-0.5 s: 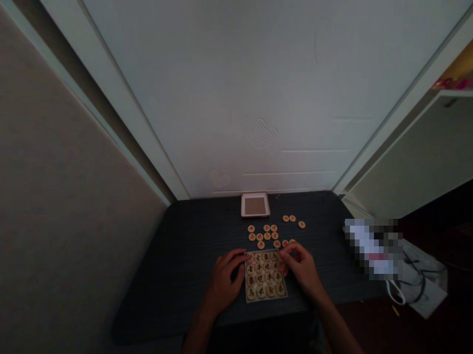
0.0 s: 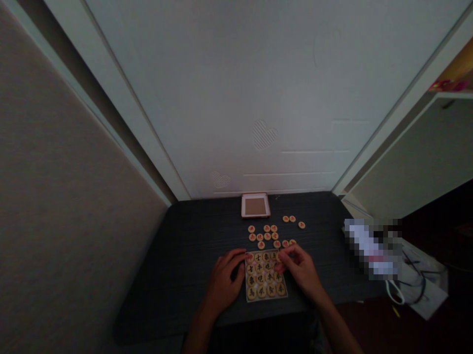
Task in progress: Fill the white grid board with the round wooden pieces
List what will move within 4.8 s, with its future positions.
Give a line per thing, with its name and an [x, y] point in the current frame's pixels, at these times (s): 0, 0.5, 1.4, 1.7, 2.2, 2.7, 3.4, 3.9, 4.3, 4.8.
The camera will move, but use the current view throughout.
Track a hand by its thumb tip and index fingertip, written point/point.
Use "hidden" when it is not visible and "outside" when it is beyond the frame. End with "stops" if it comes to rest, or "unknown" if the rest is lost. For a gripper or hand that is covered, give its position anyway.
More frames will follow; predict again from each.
round wooden chess piece: [281, 256] [268, 262] [250, 256] [249, 253] [251, 257] [255, 256] [262, 265] [264, 268] [271, 261] [272, 262]
left hand: [242, 265]/[251, 257] [255, 269]/[256, 256] [250, 255]/[250, 249] [250, 257]/[248, 248] [251, 260]/[249, 255] [256, 261]/[254, 248] [263, 272]/[266, 259] [264, 274]/[266, 266] [245, 261]/[248, 256] [244, 267]/[254, 257]
right hand: [281, 253]/[282, 256] [272, 269]/[269, 258] [270, 267]/[266, 265] [271, 265]/[266, 263] [272, 263]/[269, 262] [271, 264]/[267, 262] [267, 268]/[264, 262] [265, 271]/[262, 264] [273, 263]/[267, 257] [268, 265]/[268, 261]

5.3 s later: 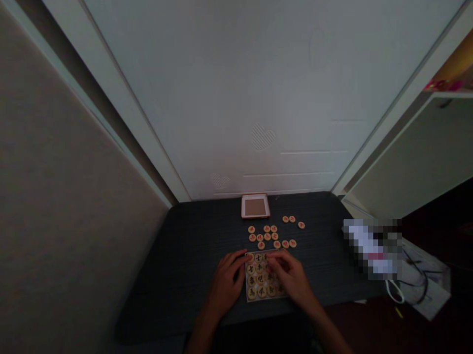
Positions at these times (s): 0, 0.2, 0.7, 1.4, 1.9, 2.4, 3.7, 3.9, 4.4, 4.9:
round wooden chess piece: [269, 259] [269, 258] [267, 261] [262, 262] [257, 263] [255, 263] [250, 270] stops
right hand: [270, 260]/[267, 259] [272, 258]/[267, 255] [266, 266]/[264, 261] [261, 266]/[257, 264] [259, 266]/[254, 263] [255, 266]/[254, 267] [254, 268]/[252, 270] [255, 273]/[250, 271] stops

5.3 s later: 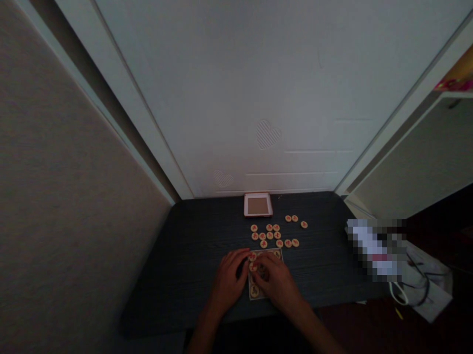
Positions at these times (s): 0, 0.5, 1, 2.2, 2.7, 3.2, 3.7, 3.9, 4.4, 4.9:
round wooden chess piece: [277, 235] [277, 235] [277, 235] [280, 233] [291, 232] [300, 234] [307, 245] [307, 246] [307, 249] [294, 254]
right hand: [256, 273]/[251, 268] [258, 271]/[255, 267] [280, 253]/[276, 254] [282, 245]/[279, 235] [292, 242]/[289, 232] [302, 244]/[298, 235] [309, 257]/[307, 247] [308, 255]/[307, 246] [307, 255]/[306, 248] [296, 260]/[291, 251]

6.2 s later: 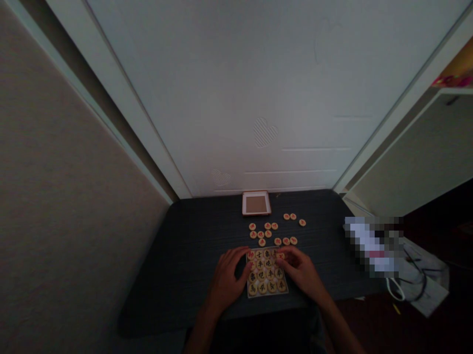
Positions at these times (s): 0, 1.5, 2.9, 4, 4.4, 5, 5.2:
round wooden chess piece: [281, 256] [283, 253] [264, 266] [273, 262] [275, 258] [271, 258] [271, 257]
left hand: [248, 264]/[251, 252] [249, 264]/[251, 252] [266, 268]/[264, 267] [248, 263]/[251, 256] stops
right hand: [278, 261]/[277, 255] [283, 256]/[283, 249] [267, 276]/[261, 267] [271, 269]/[269, 258] [274, 265]/[273, 255] [270, 261]/[270, 259] [270, 258]/[270, 259]

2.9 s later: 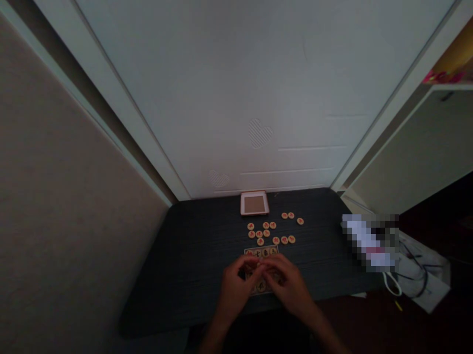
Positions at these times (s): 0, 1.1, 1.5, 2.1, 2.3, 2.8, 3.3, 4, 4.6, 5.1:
round wooden chess piece: [262, 265] [270, 260] [272, 257] [268, 257] [268, 255] [267, 254] [269, 256] [268, 254] stops
left hand: [263, 267]/[261, 265] [246, 262]/[248, 255] stops
right hand: [264, 274]/[258, 266] [269, 267]/[266, 257] [271, 263]/[270, 253] [267, 259]/[268, 258] [268, 257]/[268, 258] [267, 259]/[266, 256] [267, 260]/[268, 258] [269, 256]/[267, 255] [267, 256]/[265, 255] [265, 255]/[263, 253]

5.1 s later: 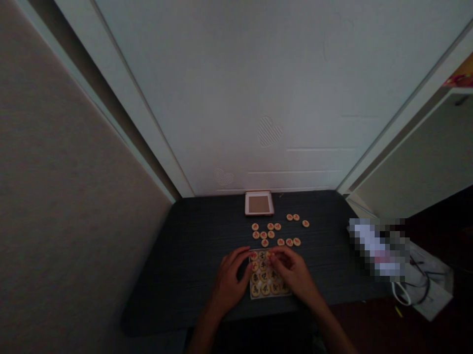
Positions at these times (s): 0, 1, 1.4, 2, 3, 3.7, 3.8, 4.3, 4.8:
round wooden chess piece: [272, 256] [262, 255] stops
right hand: [271, 258]/[269, 255] [264, 253]/[260, 254] [265, 261]/[261, 259] [265, 260]/[261, 257] [270, 259]/[267, 256] [265, 259]/[262, 256] [265, 259]/[262, 255] [272, 259]/[268, 256] [304, 236]/[298, 228]

